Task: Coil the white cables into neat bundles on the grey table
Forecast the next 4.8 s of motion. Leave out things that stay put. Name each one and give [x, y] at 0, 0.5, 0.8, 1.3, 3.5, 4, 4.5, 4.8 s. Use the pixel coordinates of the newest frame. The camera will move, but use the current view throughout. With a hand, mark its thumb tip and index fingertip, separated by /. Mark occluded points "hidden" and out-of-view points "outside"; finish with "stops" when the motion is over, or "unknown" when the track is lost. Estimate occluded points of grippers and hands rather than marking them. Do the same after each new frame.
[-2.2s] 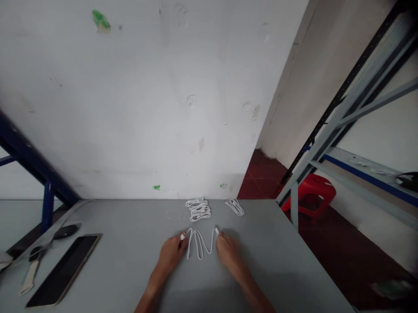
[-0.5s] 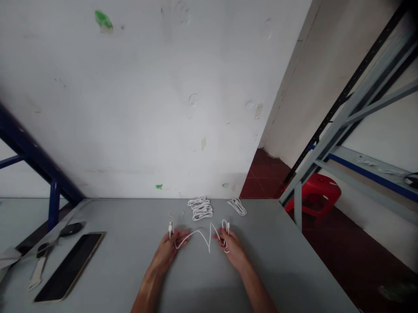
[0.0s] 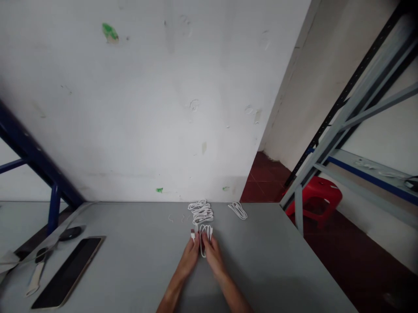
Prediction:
white charging cable: [204, 238] [207, 244] [212, 240] [214, 239] [209, 237] [208, 237] [206, 237] [202, 237]
left hand: [202, 234]/[205, 233] [209, 234]/[212, 244] [201, 230]/[204, 234] [184, 224]/[188, 226] [208, 244]/[212, 244] [208, 241]/[206, 241] [208, 241]/[207, 243] [205, 240]/[203, 238]

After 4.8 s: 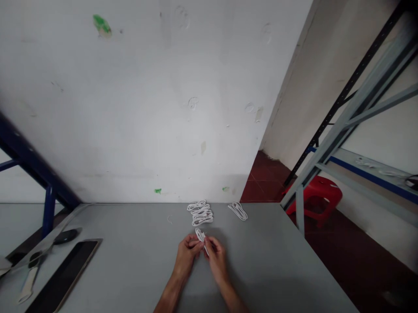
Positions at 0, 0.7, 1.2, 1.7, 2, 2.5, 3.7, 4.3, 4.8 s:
white charging cable: [202, 239] [199, 238] [196, 240] [196, 237] [200, 244] [199, 248] [203, 240] [204, 240] [207, 240]
left hand: [205, 242]/[203, 240] [206, 245]/[207, 239] [204, 244]/[205, 243] [204, 242]/[205, 238] [206, 244]/[206, 238] [205, 247]/[206, 249] stops
right hand: [205, 239]/[202, 244] [205, 242]/[202, 239] [204, 244]/[199, 243] [203, 245]/[198, 245] [206, 243]/[202, 243] [206, 247]/[201, 249] [206, 242]/[205, 249] [206, 248]/[200, 249] [206, 244]/[207, 249]

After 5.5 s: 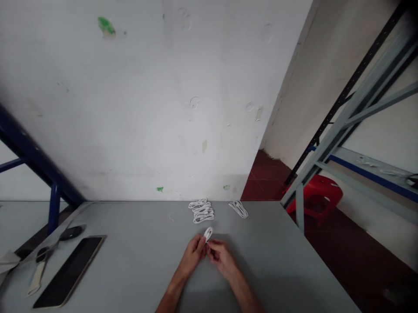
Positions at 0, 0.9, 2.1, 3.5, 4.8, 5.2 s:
white charging cable: [207, 237] [208, 234] [203, 223] stops
white charging cable: [238, 209] [238, 209] [238, 209] [236, 215] [206, 247] [205, 247]
left hand: [207, 237]/[206, 248] [207, 237]/[207, 246] [202, 239]/[198, 225] [187, 244]/[186, 233] [188, 241]/[185, 248] [187, 240]/[183, 243]
right hand: [207, 239]/[207, 248] [209, 239]/[210, 246] [218, 238]/[215, 237] [239, 216]/[236, 216] [233, 235]/[231, 238] unknown

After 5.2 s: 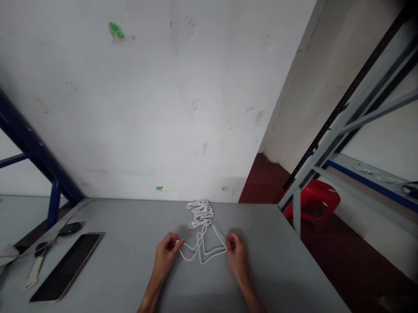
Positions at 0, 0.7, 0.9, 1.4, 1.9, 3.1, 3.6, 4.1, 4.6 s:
white charging cable: [202, 247] [204, 250] [212, 246] [205, 249] [205, 251] [205, 254] [206, 256] [209, 256] [205, 250]
left hand: [184, 240]/[180, 243] [189, 240]/[180, 222] [178, 234]/[175, 225] [190, 238]/[193, 237] [193, 247]/[198, 247] [198, 251]/[204, 249] [198, 241]/[197, 251] [205, 260]/[202, 247] [192, 242]/[184, 254]

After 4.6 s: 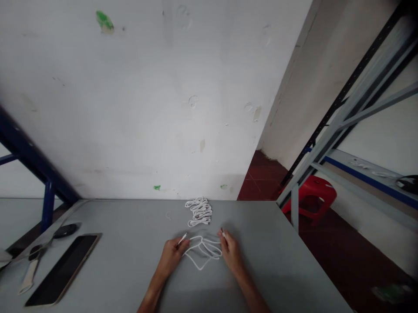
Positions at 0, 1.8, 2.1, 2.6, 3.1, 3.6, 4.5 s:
white charging cable: [204, 249] [202, 229] [199, 229] [203, 236] [202, 238] [204, 242] [208, 240]
left hand: [190, 240]/[183, 253] [168, 231]/[170, 236] [179, 232]/[180, 234] [193, 239]/[195, 230] [200, 239]/[201, 246] [188, 234]/[187, 236] [183, 239]/[181, 228]
right hand: [220, 235]/[217, 238] [237, 229]/[231, 234] [229, 230]/[222, 235] [213, 248]/[214, 256] [208, 236]/[214, 222] [221, 232]/[219, 235] [219, 237]/[225, 228]

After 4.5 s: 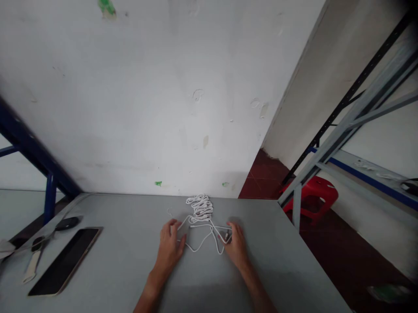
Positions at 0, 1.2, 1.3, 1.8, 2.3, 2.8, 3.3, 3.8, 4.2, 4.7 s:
white charging cable: [209, 237] [212, 237] [210, 235] [207, 235] [202, 237] [209, 233] [202, 232] [190, 236] [194, 236] [194, 234]
left hand: [184, 235]/[183, 225] [197, 236]/[200, 246] [193, 230]/[198, 237] [193, 225]/[198, 232] [192, 232]/[198, 234] [169, 228]/[173, 226] [184, 231]/[186, 237] [210, 237]/[208, 251] [199, 236]/[200, 234] [199, 239]/[199, 240]

